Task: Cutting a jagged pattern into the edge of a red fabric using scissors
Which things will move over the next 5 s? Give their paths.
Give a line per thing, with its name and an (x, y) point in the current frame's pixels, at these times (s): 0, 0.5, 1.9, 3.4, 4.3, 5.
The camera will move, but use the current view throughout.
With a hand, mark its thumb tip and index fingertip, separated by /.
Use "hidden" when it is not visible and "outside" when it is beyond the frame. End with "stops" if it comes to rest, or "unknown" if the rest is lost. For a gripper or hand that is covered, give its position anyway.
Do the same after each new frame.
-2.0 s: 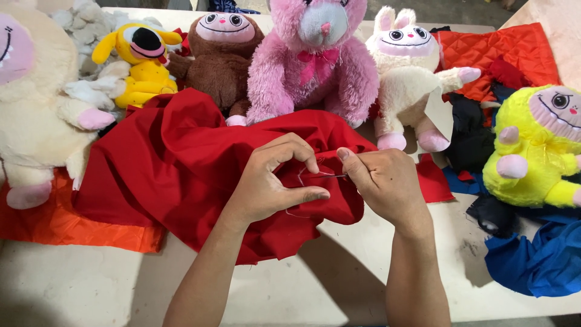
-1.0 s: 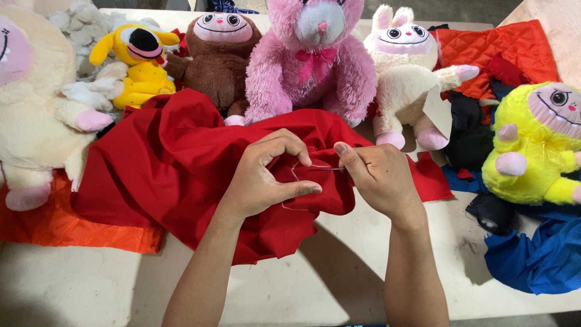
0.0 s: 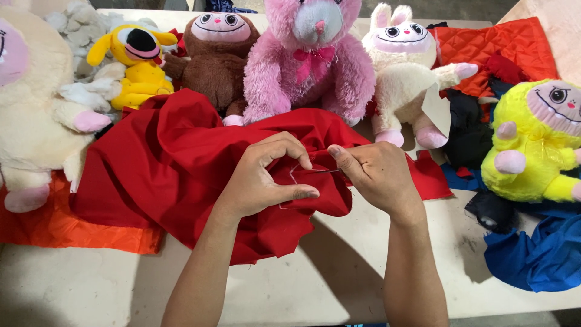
large red fabric: (216, 172) (214, 172) (217, 174) (205, 167) stops
small black thread snips: (340, 171) (341, 169) (365, 151) (336, 169) (318, 159) (317, 159)
left hand: (320, 193)/(310, 170) (318, 192)/(308, 169) (323, 194)/(317, 168) (286, 155)/(274, 124) (304, 160)/(282, 121) (301, 159)/(278, 118)
right hand: (332, 143)/(358, 180) (336, 144)/(359, 181) (330, 174)/(331, 150) (338, 145)/(338, 186) (324, 145)/(323, 183) (323, 144)/(323, 183)

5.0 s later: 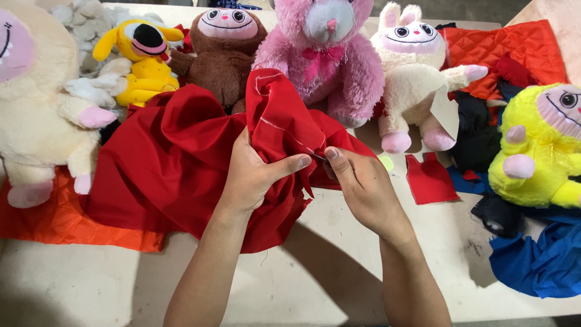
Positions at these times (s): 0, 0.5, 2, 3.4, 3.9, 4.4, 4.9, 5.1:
small black thread snips: (327, 161) (327, 160) (324, 159) (324, 158) (375, 136) (379, 130) (366, 151) (358, 166)
left hand: (311, 160)/(288, 118) (310, 159)/(286, 116) (313, 163)/(291, 122) (319, 171)/(301, 127) (318, 160)/(315, 142) (309, 156)/(274, 81) (307, 157)/(307, 131) (312, 166)/(309, 128)
right hand: (333, 146)/(331, 184) (334, 146)/(332, 185) (330, 146)/(334, 185) (330, 146)/(337, 184) (361, 141)/(356, 141) (342, 139)/(353, 127) (358, 150)/(346, 142) (346, 163)/(337, 161)

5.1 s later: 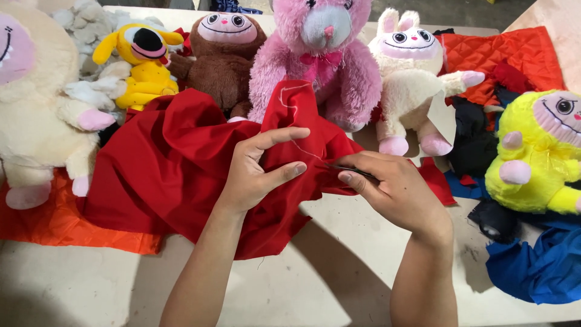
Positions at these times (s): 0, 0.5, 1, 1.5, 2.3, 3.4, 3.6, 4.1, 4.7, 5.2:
small black thread snips: (354, 171) (331, 166) (331, 168) (330, 166) (331, 166) (330, 166) (325, 166) (327, 163) stops
left hand: (308, 171)/(306, 133) (313, 178)/(313, 139) (312, 177)/(313, 138) (310, 177)/(310, 136) (310, 178)/(311, 138) (312, 178)/(310, 137) (316, 181)/(316, 139) (312, 175)/(308, 132) (322, 182)/(322, 139) (324, 179)/(318, 132)
right hand: (342, 168)/(334, 166) (337, 152)/(340, 189) (335, 154)/(348, 188) (336, 153)/(346, 186) (335, 152)/(344, 187) (336, 153)/(338, 189) (333, 152)/(336, 186) (337, 149)/(336, 185) (333, 151)/(332, 184) (336, 150)/(329, 186)

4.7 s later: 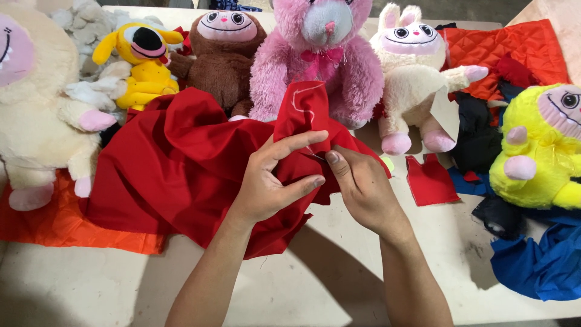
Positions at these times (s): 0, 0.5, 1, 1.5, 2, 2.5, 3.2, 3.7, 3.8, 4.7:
small black thread snips: (325, 161) (326, 158) (324, 155) (327, 156) (324, 155) (322, 154) (411, 124) (403, 124) (410, 123) (398, 121)
left hand: (325, 180)/(324, 136) (326, 177)/(320, 130) (328, 175)/(319, 126) (329, 178)/(316, 119) (329, 181)/(321, 122) (329, 179)/(318, 119) (328, 172)/(318, 115) (301, 147)/(288, 159) (311, 150)/(294, 150) (309, 157)/(328, 151)
right hand: (335, 149)/(334, 182) (338, 147)/(331, 183) (335, 147)/(327, 180) (341, 146)/(330, 185) (336, 147)/(330, 181) (333, 148)/(334, 182) (369, 132)/(364, 110) (366, 122)/(374, 133) (369, 116)/(375, 125) (381, 120)/(388, 118)

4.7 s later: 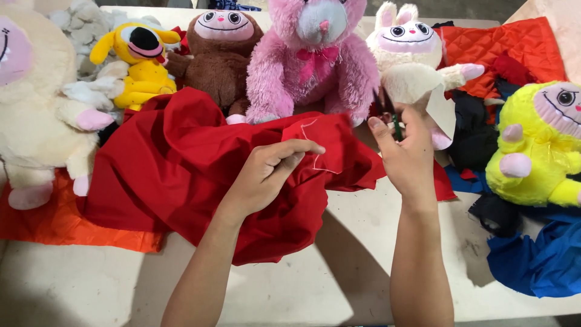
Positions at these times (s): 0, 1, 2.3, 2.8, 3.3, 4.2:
large red fabric: (221, 170) (208, 172) stops
small black thread snips: (390, 118) (322, 161) (327, 166) (317, 165) (345, 178) (320, 169)
left hand: (301, 154)/(320, 149) (299, 168)/(293, 121) (300, 160)/(298, 126) (305, 170)/(304, 127) (307, 168)/(305, 127) (310, 178)/(310, 130)
right hand: (374, 118)/(381, 116) (329, 150)/(338, 187) (335, 156)/(344, 188) (323, 153)/(330, 188) (353, 173)/(353, 186) (326, 163)/(345, 189)

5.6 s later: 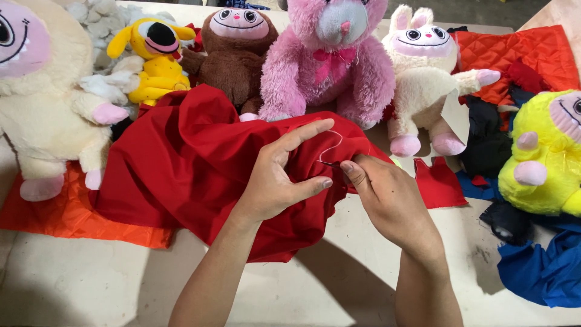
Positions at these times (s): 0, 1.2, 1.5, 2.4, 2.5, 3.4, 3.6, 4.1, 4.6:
small black thread snips: (339, 166) (342, 167) (357, 173) (340, 155) (339, 154) (341, 153) (347, 153) (364, 164) (392, 166)
left hand: (332, 180)/(328, 123) (336, 184)/(330, 122) (329, 172)/(326, 122) (343, 169)/(303, 109) (342, 168)/(302, 108) (344, 172)/(302, 109) (343, 171)/(312, 111) (312, 147)/(294, 98) (299, 143)/(303, 137)
right hand: (347, 162)/(355, 189) (349, 163)/(361, 191) (365, 169)/(381, 196) (348, 148)/(353, 181) (348, 147)/(352, 180) (351, 147)/(352, 179) (359, 143)/(355, 177) (329, 152)/(330, 155) (361, 175)/(372, 183)

